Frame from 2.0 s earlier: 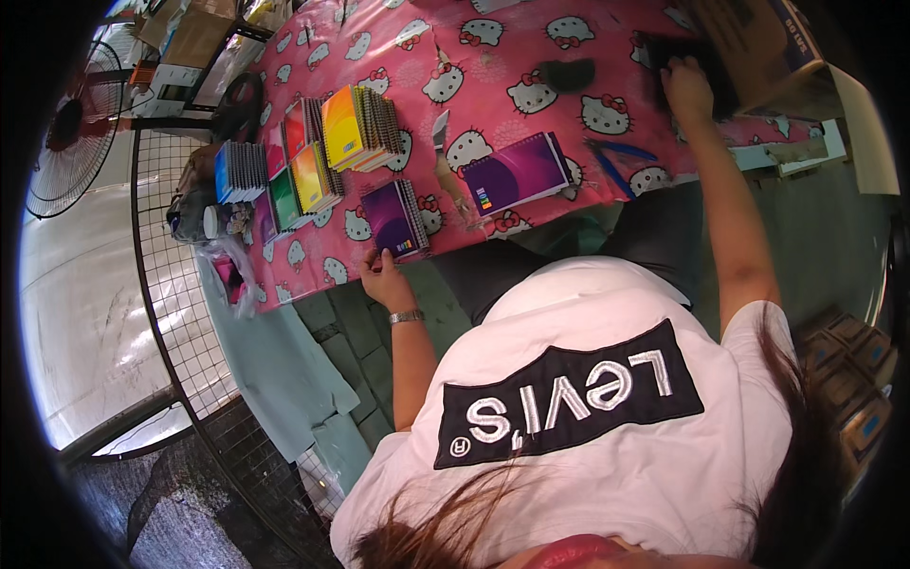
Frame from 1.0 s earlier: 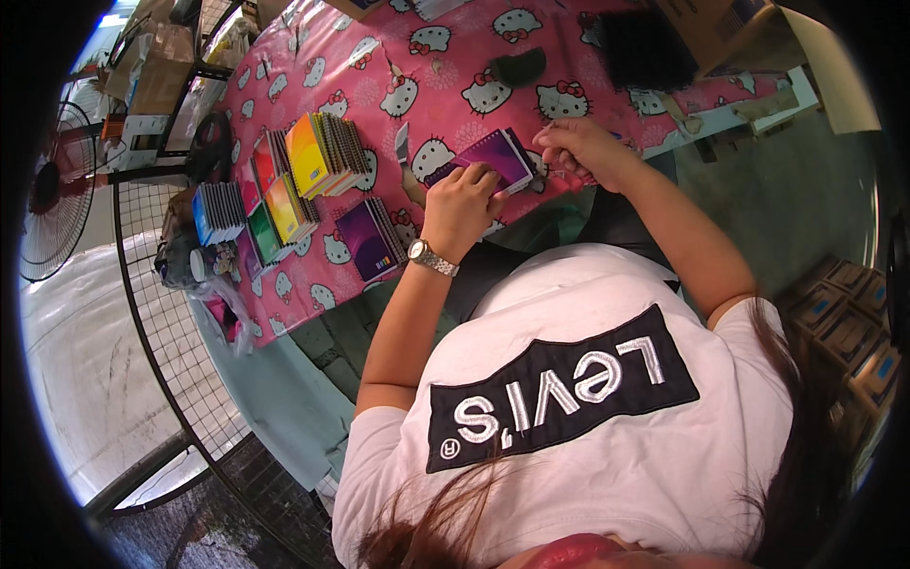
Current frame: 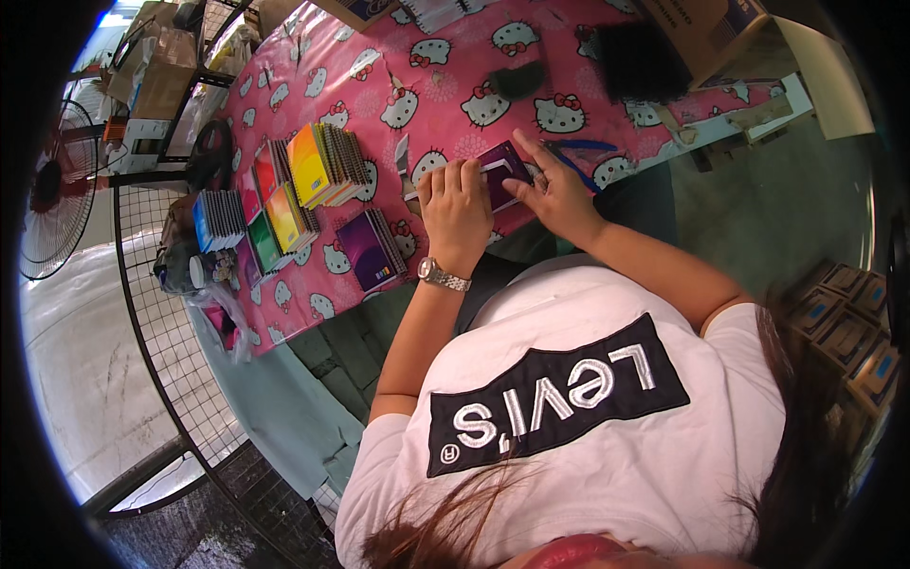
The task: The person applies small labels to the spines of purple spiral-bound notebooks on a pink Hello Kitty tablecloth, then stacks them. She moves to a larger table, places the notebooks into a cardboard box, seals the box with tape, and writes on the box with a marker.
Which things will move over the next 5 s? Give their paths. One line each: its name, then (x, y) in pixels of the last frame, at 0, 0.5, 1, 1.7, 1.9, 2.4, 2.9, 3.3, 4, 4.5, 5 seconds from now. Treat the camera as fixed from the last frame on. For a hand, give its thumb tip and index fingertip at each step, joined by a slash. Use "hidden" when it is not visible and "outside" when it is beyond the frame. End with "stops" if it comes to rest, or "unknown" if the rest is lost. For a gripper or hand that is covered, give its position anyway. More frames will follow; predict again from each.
purple spiral notebook: (493, 176) (497, 185) (498, 186) (505, 181) (501, 184) (488, 198) (492, 196) (489, 191) stops
dark green pad: (518, 81) (518, 81) (518, 81) (518, 81) (518, 81) (512, 164) (516, 167) (508, 160) (494, 151) (473, 159) (463, 157)
left hand: (480, 178)/(475, 160) (490, 182)/(483, 166) (491, 182)/(485, 166) (500, 184)/(495, 162) (497, 187)/(492, 170) (496, 198)/(478, 179) (507, 196)/(491, 177) (510, 192)/(487, 170) (460, 187)/(447, 172) stops
right hand: (509, 182)/(510, 144) (523, 161)/(504, 151) (519, 173)/(510, 161) (517, 168)/(508, 152) (500, 149)/(496, 138) (544, 162)/(502, 158) (550, 172)/(514, 167) (541, 163)/(506, 158) (515, 159)/(479, 156) (497, 159)/(467, 157) (486, 157)/(458, 161)

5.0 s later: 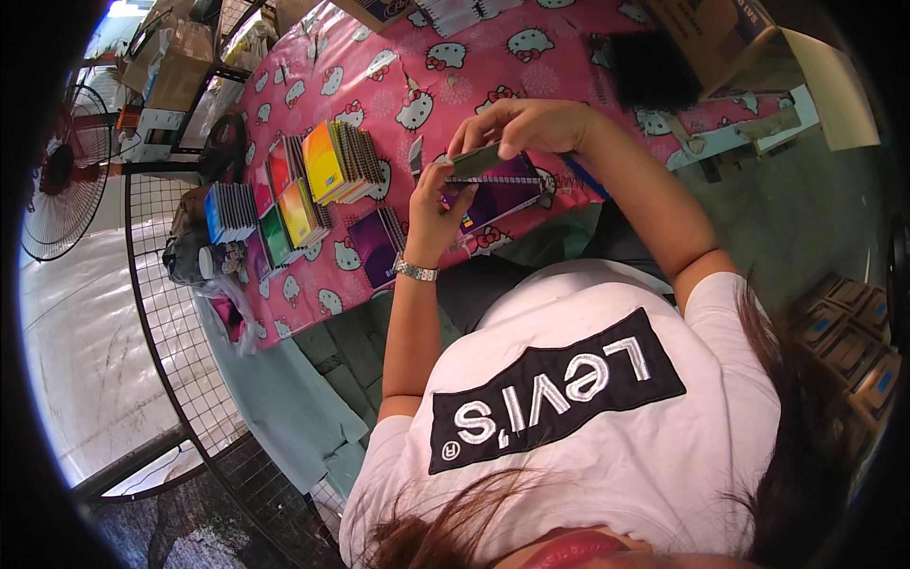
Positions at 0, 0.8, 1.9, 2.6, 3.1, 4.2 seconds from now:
purple spiral notebook: (493, 195) (490, 178) (492, 160) (387, 247) (378, 244) (375, 248)
dark green pad: (476, 161) (532, 100) stops
blue-handled pliers: (583, 172) (583, 172) (472, 219) (574, 152) stops
left hand: (475, 187)/(459, 170) (450, 177)/(444, 168) (456, 193)/(453, 180) (372, 222)/(362, 208) (378, 241)/(360, 225) (505, 208)/(503, 189)
right hand: (499, 161)/(471, 165) (544, 117)/(550, 73) (496, 233)/(488, 191) (579, 119)/(580, 95) (603, 56)/(604, 46) (548, 179)/(543, 183)

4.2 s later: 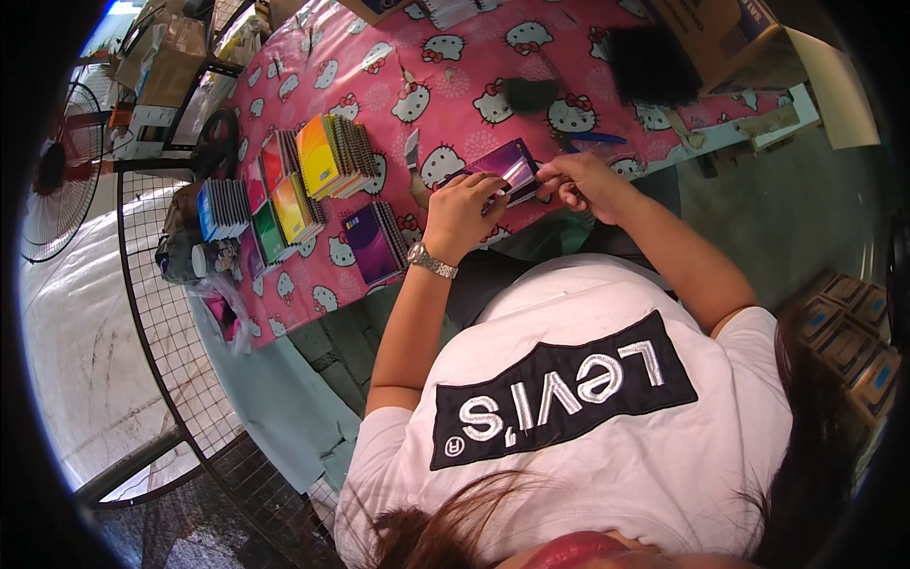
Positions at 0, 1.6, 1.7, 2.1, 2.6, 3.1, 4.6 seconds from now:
purple spiral notebook: (498, 171) (503, 180) (507, 181) (503, 182) (496, 200) (498, 195) (483, 177)
dark green pad: (530, 94) (530, 94) (530, 94) (530, 94) (509, 180) (506, 166) (533, 98)
left hand: (504, 202)/(502, 183) (495, 180)/(492, 159) (499, 182)/(496, 161) (502, 187)/(495, 171) (496, 196)/(482, 178) (505, 197)/(488, 174) (441, 179)/(436, 167)
right hand: (548, 173)/(543, 176) (527, 175)/(510, 160) (528, 176)/(512, 157) (512, 137)/(512, 126) (521, 178)/(503, 168) (524, 181)/(504, 167) (554, 140)/(560, 103)

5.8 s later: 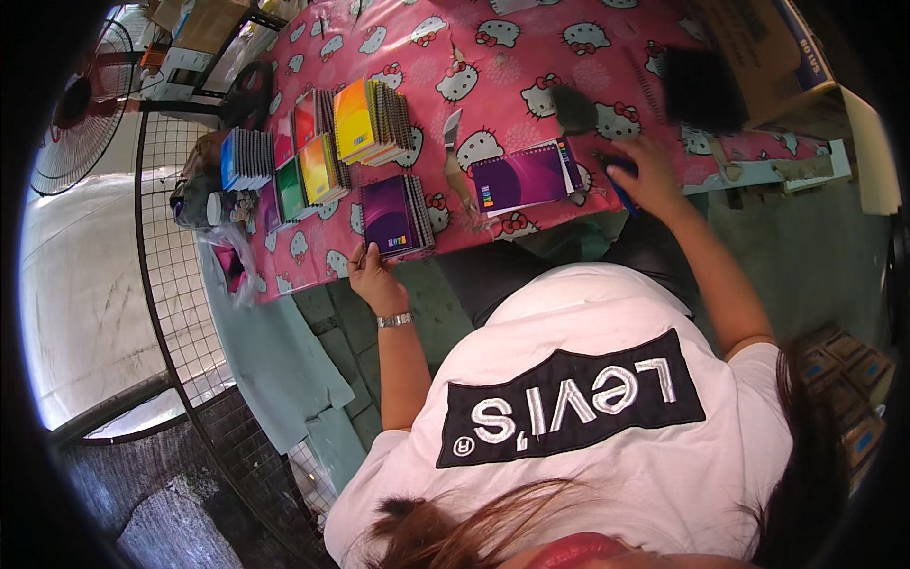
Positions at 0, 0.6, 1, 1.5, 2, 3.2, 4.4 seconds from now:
purple spiral notebook: (518, 179) (518, 179) (542, 165) (538, 175) (543, 180) (543, 178) (544, 185)
dark green pad: (573, 110) (573, 110) (573, 110) (573, 110) (573, 110) (573, 110) (564, 160)
left hand: (372, 242)/(363, 238) (465, 197)/(449, 181) (537, 198)/(536, 180) (534, 175)/(529, 152) (527, 167)/(528, 150) (535, 172)/(533, 161) (542, 184)/(531, 166)
right hand: (619, 160)/(622, 136) (643, 74)/(648, 60) (636, 126)/(629, 115) (556, 171)/(556, 169) (553, 192)/(551, 149) (583, 177)/(558, 165) (581, 162)/(561, 161)

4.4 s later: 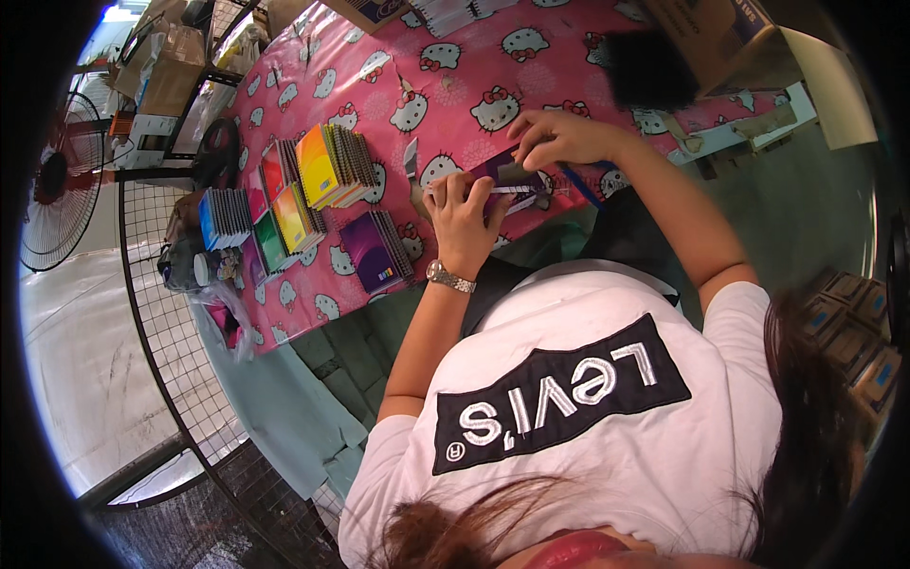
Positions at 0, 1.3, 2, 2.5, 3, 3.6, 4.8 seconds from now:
purple spiral notebook: (500, 199) (492, 194) (491, 197) (490, 199) (491, 189) (481, 178) (480, 169)
dark green pad: (518, 171) (519, 146) (514, 164) (477, 176) (479, 144) (530, 103) (530, 103)
blue-handled pliers: (576, 178) (576, 178) (576, 178) (576, 178) (576, 178) (563, 171) (462, 228)
left hand: (503, 198)/(489, 182) (477, 189)/(466, 177) (485, 198)/(473, 186) (481, 198)/(468, 180) (473, 193)/(461, 179) (448, 185)/(440, 176) (457, 200)/(449, 182)
right hand: (533, 169)/(516, 172) (527, 130)/(503, 146) (521, 162)/(508, 170) (501, 162)/(494, 169) (497, 141)/(491, 127) (567, 193)/(568, 152) (493, 232)/(477, 197)

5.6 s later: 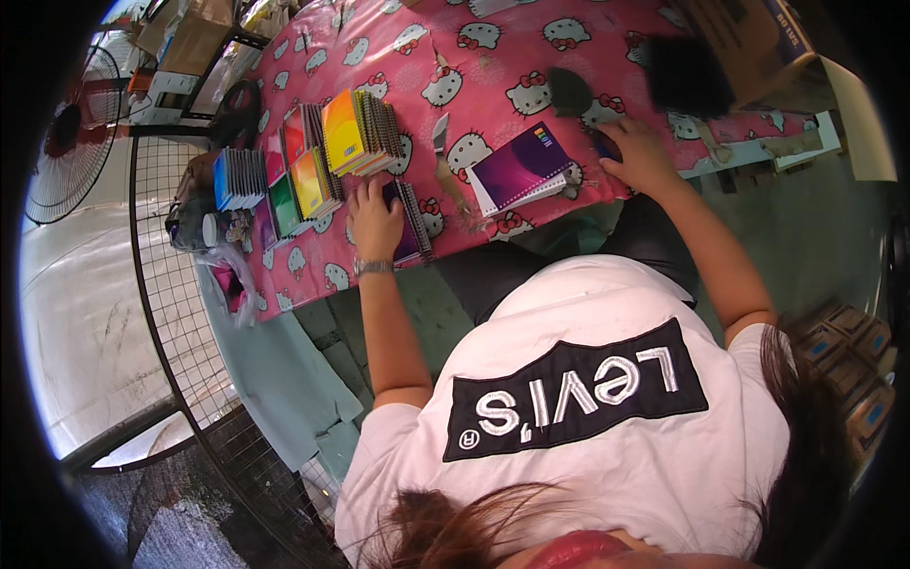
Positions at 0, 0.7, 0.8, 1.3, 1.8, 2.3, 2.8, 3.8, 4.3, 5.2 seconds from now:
purple spiral notebook: (519, 166) (528, 187) (526, 205) (535, 197) (542, 163) (538, 157) (535, 163) (549, 164) stops
blue-handled pliers: (604, 145) (631, 145) stops
left hand: (388, 200)/(375, 183) (506, 223)/(526, 230) (518, 217)/(541, 223) (529, 191)/(525, 175) (537, 198)/(531, 175) (534, 188)/(532, 177) (536, 185)/(531, 158) (536, 156)/(532, 143) stops
right hand: (608, 155)/(606, 125) (506, 176)/(537, 164) (513, 188)/(549, 189) (623, 98)/(628, 100) (640, 57)/(646, 59) (619, 102)/(601, 92) (548, 161)/(552, 172) (572, 151)/(555, 135) (573, 149)/(553, 138) (566, 157)/(553, 145)

